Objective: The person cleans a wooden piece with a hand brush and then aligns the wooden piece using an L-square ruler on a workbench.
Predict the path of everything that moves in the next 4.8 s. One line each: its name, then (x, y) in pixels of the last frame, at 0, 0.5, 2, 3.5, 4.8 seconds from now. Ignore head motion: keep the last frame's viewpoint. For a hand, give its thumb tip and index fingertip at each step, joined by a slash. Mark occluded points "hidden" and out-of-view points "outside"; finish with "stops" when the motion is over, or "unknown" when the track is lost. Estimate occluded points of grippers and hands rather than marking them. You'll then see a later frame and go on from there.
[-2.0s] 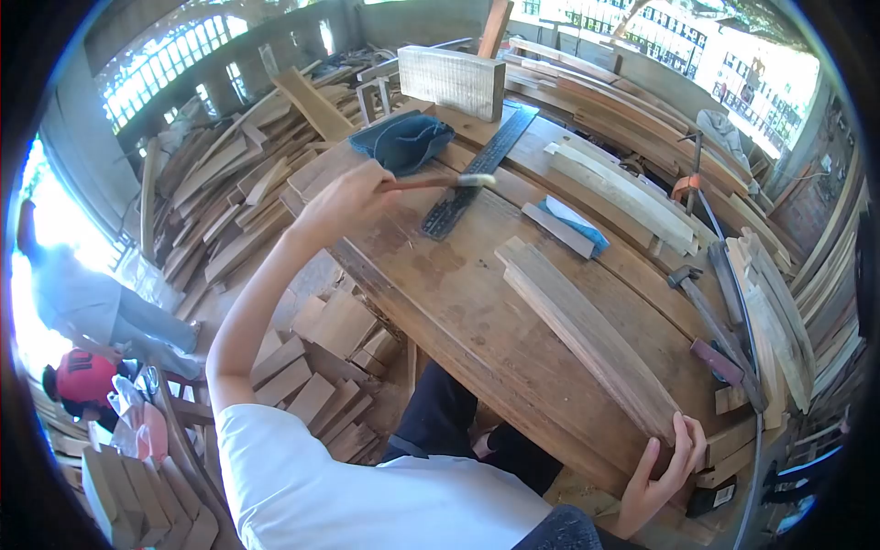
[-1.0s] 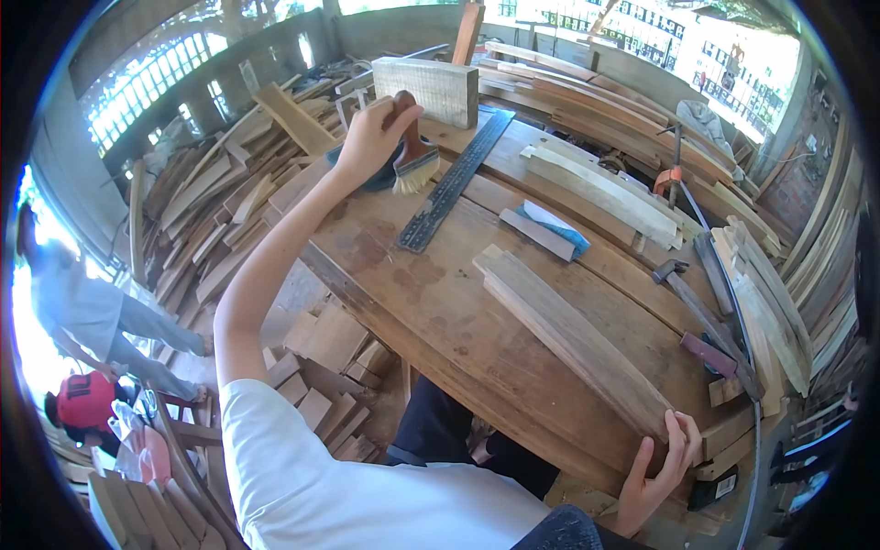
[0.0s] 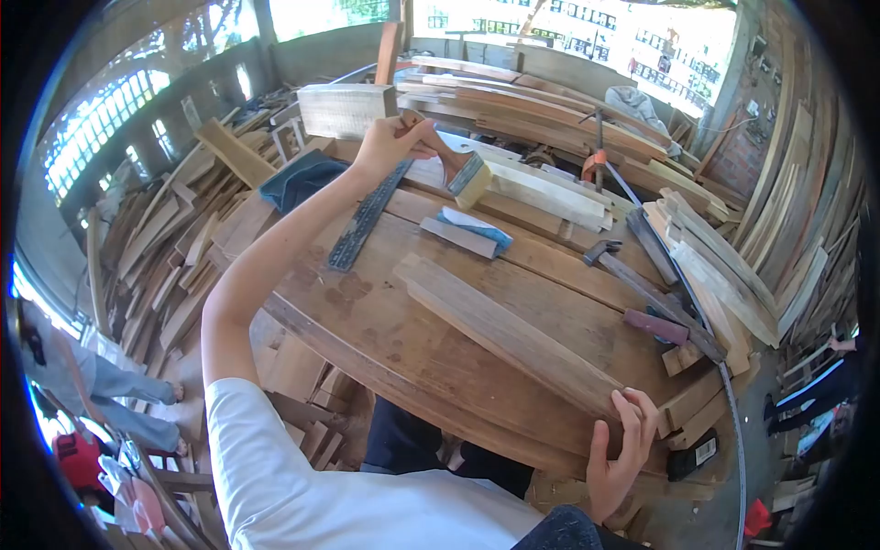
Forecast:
wooden-handled paint brush: (450, 158) (439, 153) (496, 137) (581, 197) (583, 191)
left hand: (430, 123)/(431, 135) (453, 140)/(439, 142) (507, 117)/(489, 125) (590, 185)/(580, 178) (589, 180)/(580, 175)

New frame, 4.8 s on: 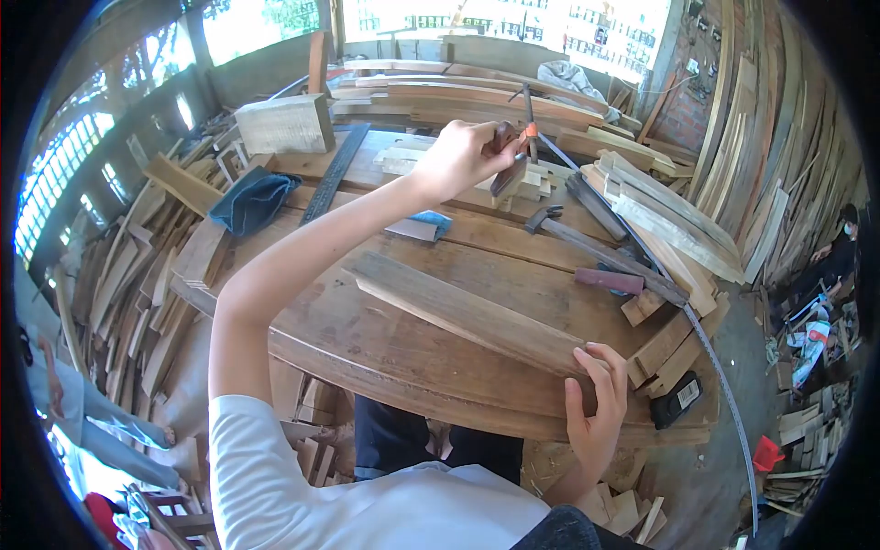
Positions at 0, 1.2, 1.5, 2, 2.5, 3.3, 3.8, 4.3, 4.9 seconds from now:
wooden-handled paint brush: (509, 161) (466, 165) (458, 197) (411, 168) (404, 174) (362, 169) (330, 144) (336, 154) (325, 140)
left hand: (512, 149)/(504, 146) (471, 172)/(467, 155) (462, 212)/(465, 193) (403, 184)/(410, 166) (401, 182)/(402, 174) (341, 147)/(346, 162) (309, 117)/(308, 136) (313, 128)/(310, 141) (327, 109)/(317, 128)

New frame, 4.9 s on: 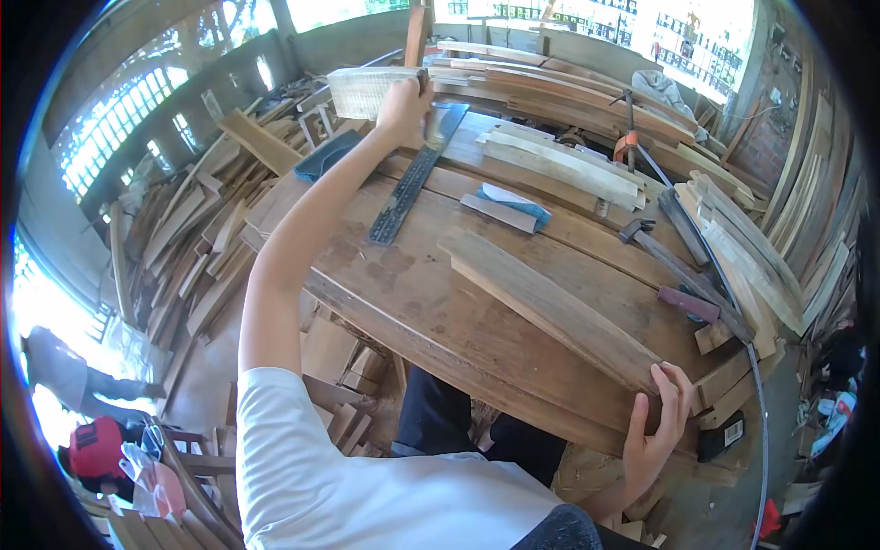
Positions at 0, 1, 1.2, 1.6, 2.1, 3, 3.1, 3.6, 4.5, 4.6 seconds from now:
wooden-handled paint brush: (428, 114) (437, 128) (434, 114) (431, 111) (441, 93) (624, 363) (630, 362) (611, 329) (585, 310) (598, 311)
long wooden piece with tenon ends: (554, 307) (554, 307) (554, 307) (554, 307) (554, 307) (554, 307) (554, 307) (554, 307) (576, 322) (568, 312)
dark metal L-square ruler: (418, 172) (407, 176) (396, 171) (406, 155) stops
left hand: (433, 83)/(420, 100) (447, 114)/(430, 121) (445, 112)/(425, 113) (437, 91)/(425, 98) (441, 104)/(435, 94) (577, 418)/(618, 394) (578, 419)/(620, 394) (555, 360)/(544, 331) (565, 366)/(560, 327) (565, 358)/(561, 323)
right hand: (645, 396)/(656, 369) (644, 395)/(656, 368) (645, 396)/(657, 369) (644, 396)/(657, 369) (645, 396)/(658, 370) (645, 391)/(661, 364) (647, 393)/(664, 366) (612, 400)/(638, 360) (611, 405)/(653, 366) (607, 408)/(648, 370)

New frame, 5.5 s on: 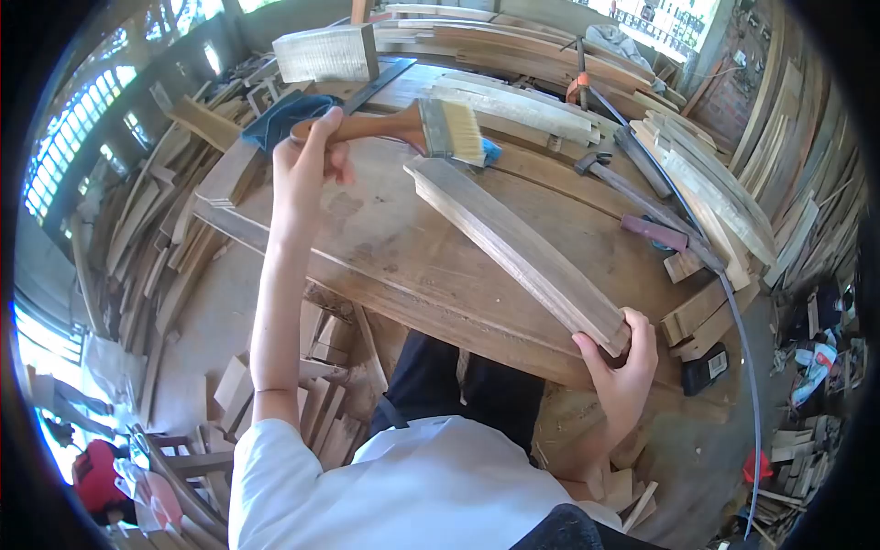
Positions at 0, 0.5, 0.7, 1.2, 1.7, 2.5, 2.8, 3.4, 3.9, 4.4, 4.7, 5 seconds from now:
wooden-handled paint brush: (399, 128) (519, 220) (409, 155) (550, 183) (402, 164) (496, 203) (335, 150) (429, 148) (460, 175) (550, 248) (460, 222) (325, 191)
long wooden piece with tenon ends: (517, 250) (523, 244) (522, 245) (533, 229) (549, 226) (549, 226) (549, 226) (530, 228) (508, 246) (495, 248) stops
left hand: (340, 112)/(345, 147) (490, 155)/(469, 200) (380, 93)/(361, 122) (541, 162)/(557, 187) (350, 126)/(352, 161) (445, 151)/(446, 194) (295, 117)/(297, 145) (393, 196)/(389, 159) (424, 221)/(427, 186) (485, 274)/(502, 238) (391, 204)/(420, 215) (259, 178)/(285, 186)
right hand: (577, 334)/(620, 313) (574, 339)/(618, 314) (575, 337)/(617, 312) (612, 307)/(644, 280) (622, 320)/(641, 291) (628, 329)/(647, 297) (628, 327)/(648, 293) (626, 318)/(643, 283) (624, 328)/(624, 296) (619, 323)/(620, 300) (621, 325)/(632, 305) (617, 325)/(624, 303)

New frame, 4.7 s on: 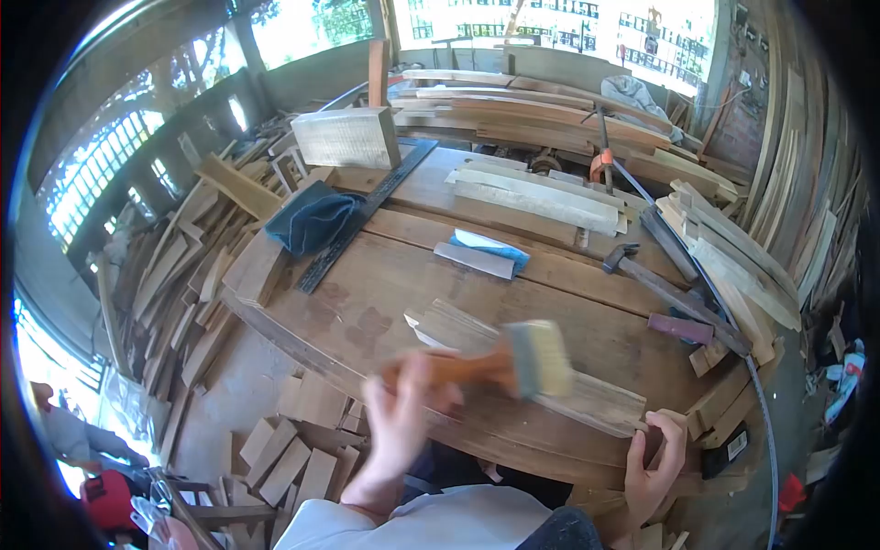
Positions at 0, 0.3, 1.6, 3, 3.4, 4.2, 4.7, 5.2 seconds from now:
wooden-handled paint brush: (488, 367) (354, 329) (581, 434) (656, 423) (583, 378) (720, 339) (598, 346) (477, 377)
long wooden piece with tenon ends: (523, 368) (523, 368) (523, 368) (523, 368) (559, 373) (581, 369) (558, 373) (591, 369)
left hand: (420, 356)/(449, 356) (286, 318)/(313, 321) (543, 406)/(558, 409) (422, 378)/(387, 327) (478, 396)/(466, 369) (472, 398)/(460, 376) (470, 395)/(460, 375) (467, 390)/(465, 345)
right hand: (641, 436)/(652, 419) (637, 437)/(645, 419) (651, 426)/(660, 414) (655, 394)/(651, 391) (583, 364)/(595, 351) (722, 322)/(730, 331) (583, 343)/(591, 349) (557, 539)/(536, 480)

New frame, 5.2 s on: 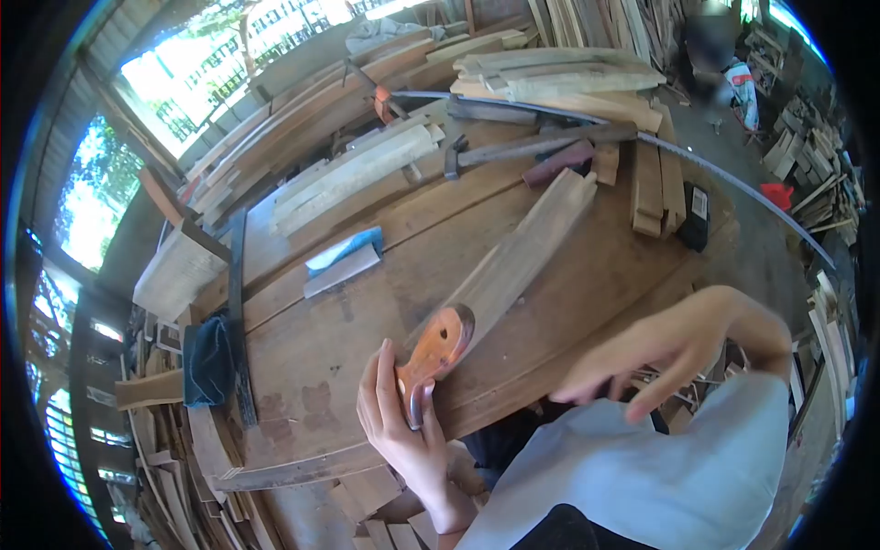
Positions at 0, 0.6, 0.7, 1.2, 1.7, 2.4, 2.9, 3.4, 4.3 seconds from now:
wooden-handled paint brush: (424, 364) (419, 366) (419, 368) (418, 369) (417, 370) (417, 369) (418, 369) (523, 334) (627, 155)
left hand: (428, 381)/(386, 350) (414, 378)/(380, 342) (416, 379)/(381, 343) (415, 380)/(380, 342) (416, 379)/(380, 343) (413, 379)/(379, 343) (426, 381)/(367, 356) (460, 378)/(426, 321) unknown
right hand: (632, 422)/(560, 395) (655, 390)/(652, 398) (647, 387)/(646, 393) (632, 377)/(633, 380) (633, 384)/(635, 383) (634, 390)/(640, 383) (643, 386)/(609, 380) (584, 323)/(558, 293) (648, 146)/(643, 142)

